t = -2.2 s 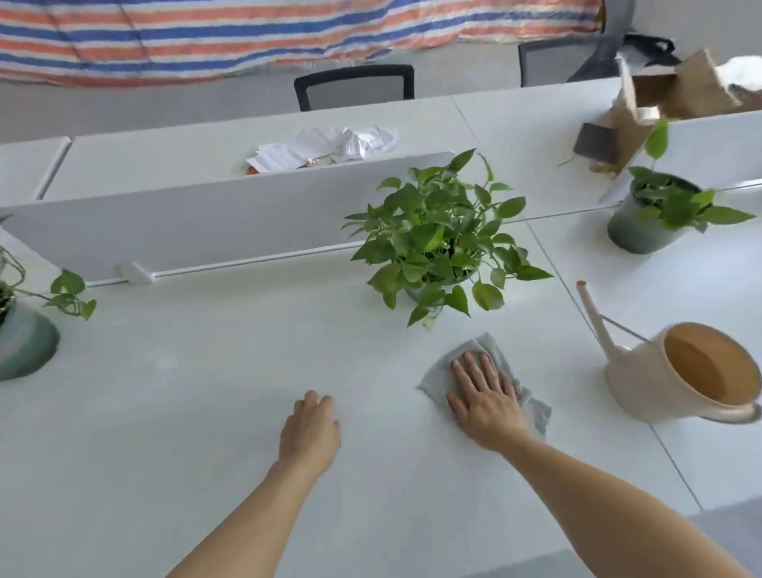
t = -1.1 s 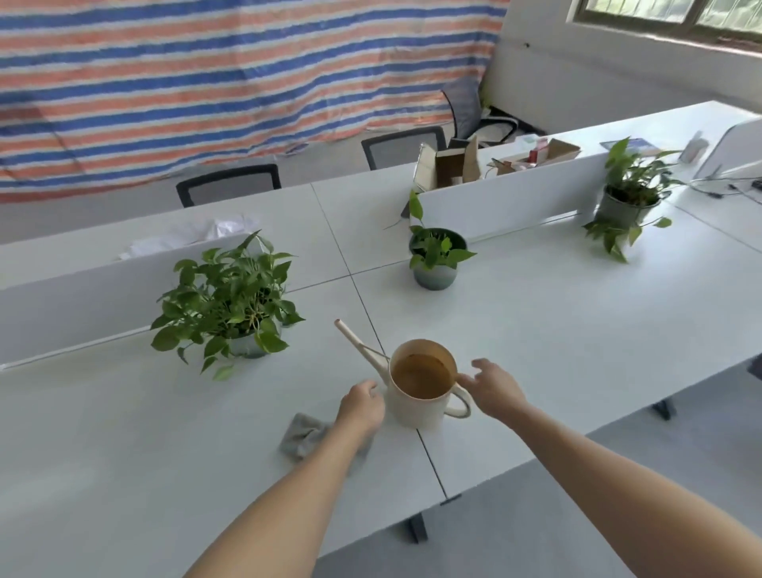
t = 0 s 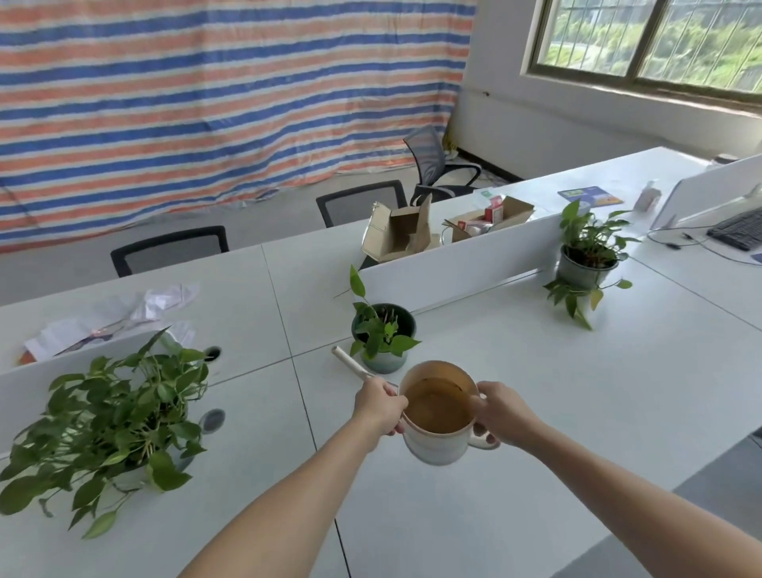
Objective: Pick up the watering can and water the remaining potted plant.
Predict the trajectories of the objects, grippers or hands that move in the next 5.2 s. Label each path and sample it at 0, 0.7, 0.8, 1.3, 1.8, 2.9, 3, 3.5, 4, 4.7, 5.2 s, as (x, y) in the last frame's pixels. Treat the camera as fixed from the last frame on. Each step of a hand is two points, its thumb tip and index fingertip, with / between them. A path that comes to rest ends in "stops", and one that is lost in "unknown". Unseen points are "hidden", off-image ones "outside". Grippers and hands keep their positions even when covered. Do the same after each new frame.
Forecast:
beige watering can: (438, 412) (489, 337) (489, 338) (481, 346) (493, 335) (491, 326) (496, 325) (511, 336) (496, 339) (509, 334) (493, 338)
left hand: (399, 398)/(397, 396) (454, 325)/(453, 323) (453, 325)/(453, 323) (442, 335)/(442, 332) (454, 328)/(457, 321) (457, 312)/(454, 307) (462, 311)/(459, 306) (470, 323)/(468, 319) (456, 325)/(452, 321) (472, 319)/(469, 315) (455, 320)/(451, 319)
right hand: (472, 402)/(473, 416) (524, 315)/(527, 333) (524, 313)/(528, 330) (513, 316)/(518, 335) (525, 304)/(529, 323) (525, 299)/(529, 317) (530, 297)/(534, 315) (543, 305)/(547, 324) (529, 307)/(534, 325) (542, 302)/(546, 323) (526, 307)/(531, 325)

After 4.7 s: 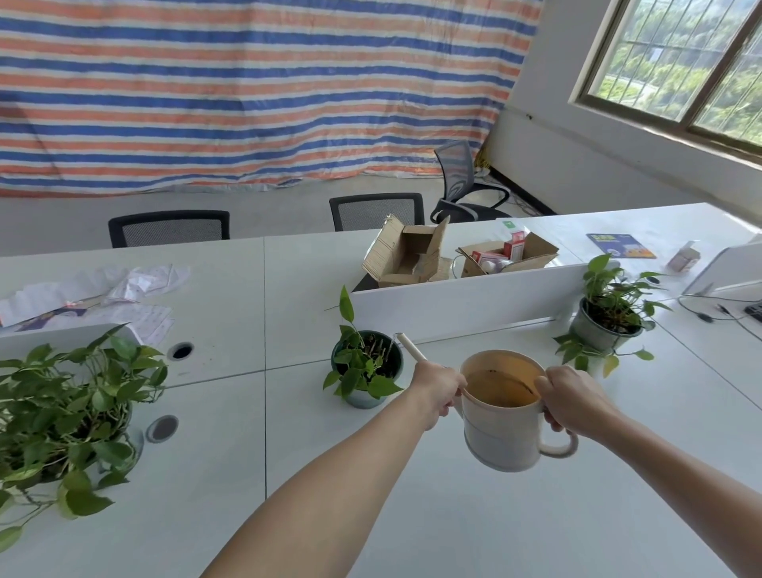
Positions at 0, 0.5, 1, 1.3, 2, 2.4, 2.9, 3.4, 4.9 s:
beige watering can: (501, 410) (482, 412) (492, 397) (500, 410) (467, 405) (462, 397) (476, 424) (477, 421) (606, 451)
left hand: (461, 386)/(458, 380) (441, 384)/(437, 382) (452, 372)/(450, 370) (460, 382)/(455, 382) (425, 377)/(422, 377) (417, 372)/(416, 370) (431, 396)/(430, 396) (431, 395)/(430, 394) (504, 505)/(491, 491)
right hand: (547, 384)/(547, 411) (527, 387)/(528, 411) (536, 374)/(539, 401) (545, 386)/(547, 413) (509, 377)/(511, 405) (503, 372)/(506, 395) (518, 396)/(520, 418) (520, 394)/(522, 416) (650, 462)/(643, 471)

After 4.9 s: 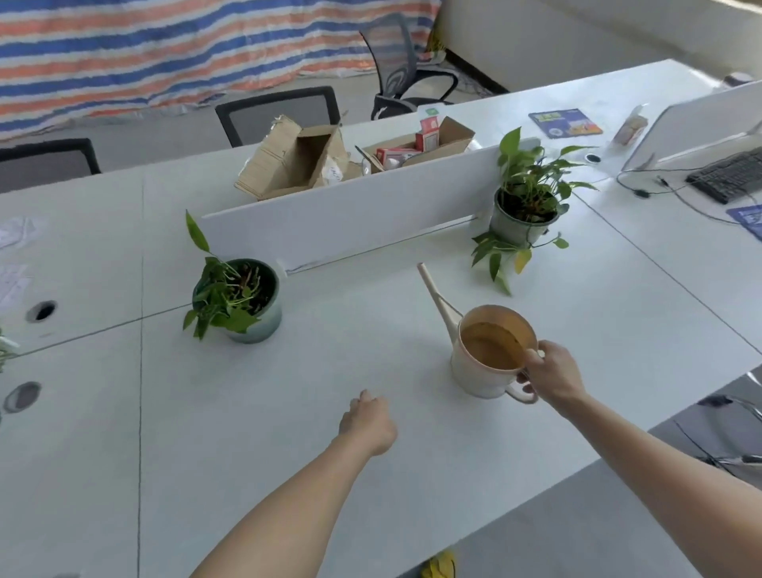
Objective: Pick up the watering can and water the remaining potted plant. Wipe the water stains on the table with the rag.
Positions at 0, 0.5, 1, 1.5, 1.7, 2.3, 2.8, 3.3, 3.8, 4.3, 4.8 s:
grey rag: hidden outside outside outside outside outside outside outside outside (105, 513) (142, 457)
small pothos in dark green pot: (240, 299) (240, 299) (240, 299) (247, 302) (279, 294) (407, 256) (419, 252) stops
left hand: (383, 420)/(378, 407) (401, 439)/(386, 420) (213, 387)/(220, 387) (184, 291)/(208, 305) (221, 280)/(244, 297) (371, 230)/(382, 250) (351, 256)/(354, 261) (119, 391)/(128, 408) outside (82, 546)/(62, 548) (53, 493)/(26, 472)
right hand: (529, 357)/(523, 366) (529, 329)/(537, 327) (327, 313)/(333, 324) (285, 295)/(284, 303) (313, 281)/(317, 285) (437, 240)/(445, 241) (436, 189)/(436, 205) (250, 345)/(249, 348) outside (183, 435)/(182, 432) (144, 483)/(146, 451)

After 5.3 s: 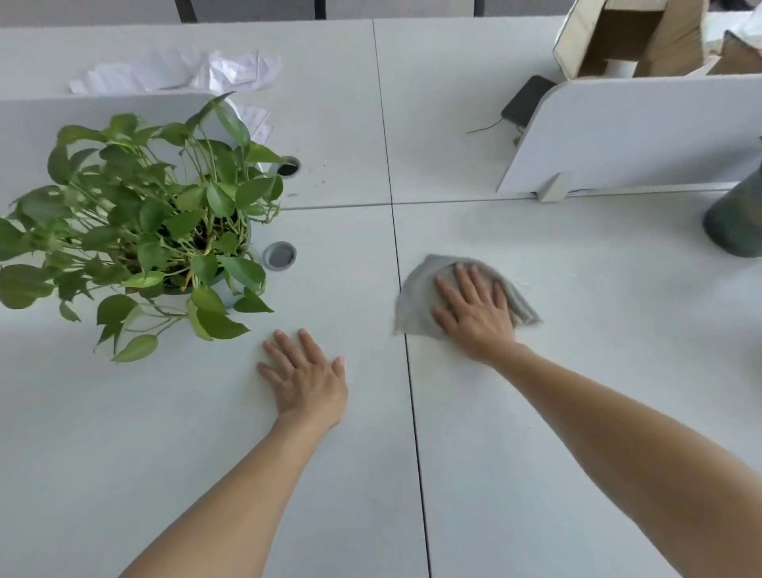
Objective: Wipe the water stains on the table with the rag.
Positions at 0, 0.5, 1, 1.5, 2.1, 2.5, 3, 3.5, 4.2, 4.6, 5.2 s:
grey rag: (458, 298) (487, 236) (517, 221) (560, 230) (554, 280) (524, 441) (600, 503) (657, 453) (628, 305) (626, 226) (597, 260)
left hand: (333, 353)/(292, 330) (340, 334)/(303, 329) (336, 336)/(297, 332) (336, 335)/(298, 331) (338, 334)/(299, 322) (337, 337)/(298, 324) (443, 387)/(423, 347) (484, 318)/(461, 288) (485, 294)/(452, 278) (482, 294)/(451, 278) (486, 294)/(457, 285)
right hand: (435, 305)/(438, 274) (459, 249)/(470, 220) (490, 222)/(508, 204) (529, 234)/(549, 213) (511, 280)/(537, 257) (501, 468)/(501, 413) (564, 519)/(584, 455) (618, 459)/(629, 409) (589, 338)/(580, 299) (564, 228)/(582, 208) (563, 282)/(556, 249)

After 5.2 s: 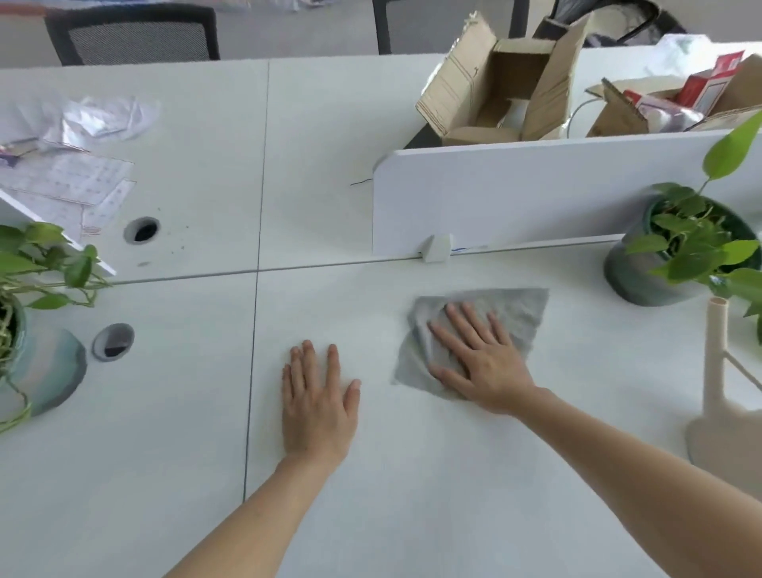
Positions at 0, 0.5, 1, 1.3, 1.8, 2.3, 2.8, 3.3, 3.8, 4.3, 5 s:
grey rag: (470, 340) (312, 300) (446, 315) (413, 362) (398, 520) (499, 417) (473, 327) (546, 375) (496, 400) (375, 374) (369, 475)
left hand: (352, 380)/(331, 363) (235, 386)/(212, 361) (233, 383)/(213, 360) (231, 384)/(210, 354) (265, 424)/(258, 383) (400, 420)/(348, 349) (396, 417)/(346, 346) (398, 411)/(347, 340) (241, 461)/(198, 437) (210, 488)/(169, 480) (207, 483)/(158, 466)
right hand: (438, 363)/(439, 318) (255, 320)/(278, 280) (379, 302)/(418, 281) (379, 387)/(397, 335) outside/(370, 506) (468, 441)/(473, 384) (448, 361)/(439, 316) (519, 403)/(530, 355) (471, 432)/(473, 376) (348, 417)/(335, 362) (351, 551)/(334, 484)

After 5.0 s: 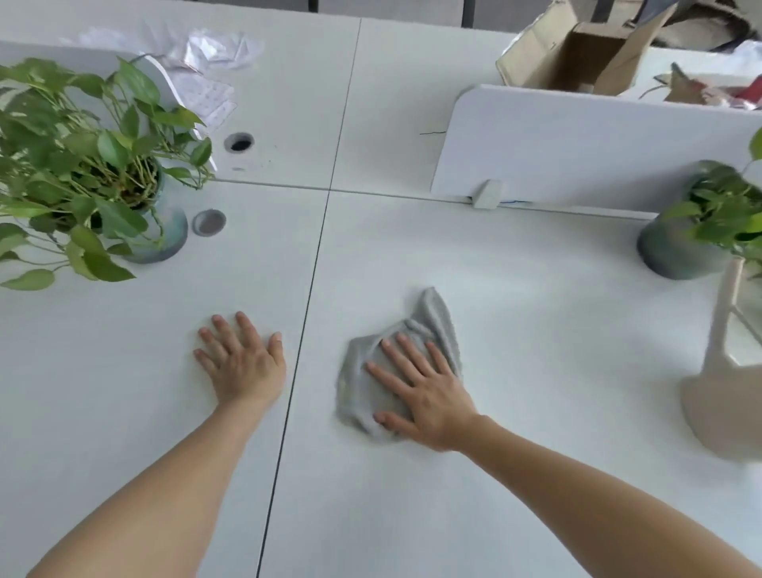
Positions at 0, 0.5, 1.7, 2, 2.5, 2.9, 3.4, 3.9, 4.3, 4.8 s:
grey rag: (399, 369) (532, 458) (539, 453) (539, 453) (539, 453) (539, 453) (539, 453) (627, 331) (623, 274) (532, 254)
small pothos in dark green pot: (699, 223) (699, 223) (725, 223) (664, 231) (524, 255) (457, 239) (433, 217) stops
left hand: (272, 339)/(235, 319) (402, 414)/(392, 392) (456, 365)/(441, 311) (450, 365)/(444, 312) (452, 288)/(445, 269) (417, 272)/(428, 244) (397, 290)/(389, 272) (427, 328)/(410, 309) (451, 303)/(414, 287) (450, 301)/(408, 297)
right hand: (380, 410)/(373, 361) (524, 496)/(527, 430) (711, 205)/(702, 230) (654, 232)/(648, 248) (556, 292)/(553, 298) (512, 261)/(496, 264) (505, 290)/(516, 294) (628, 308)/(636, 307) (604, 262)/(604, 250) (513, 262)/(500, 247)

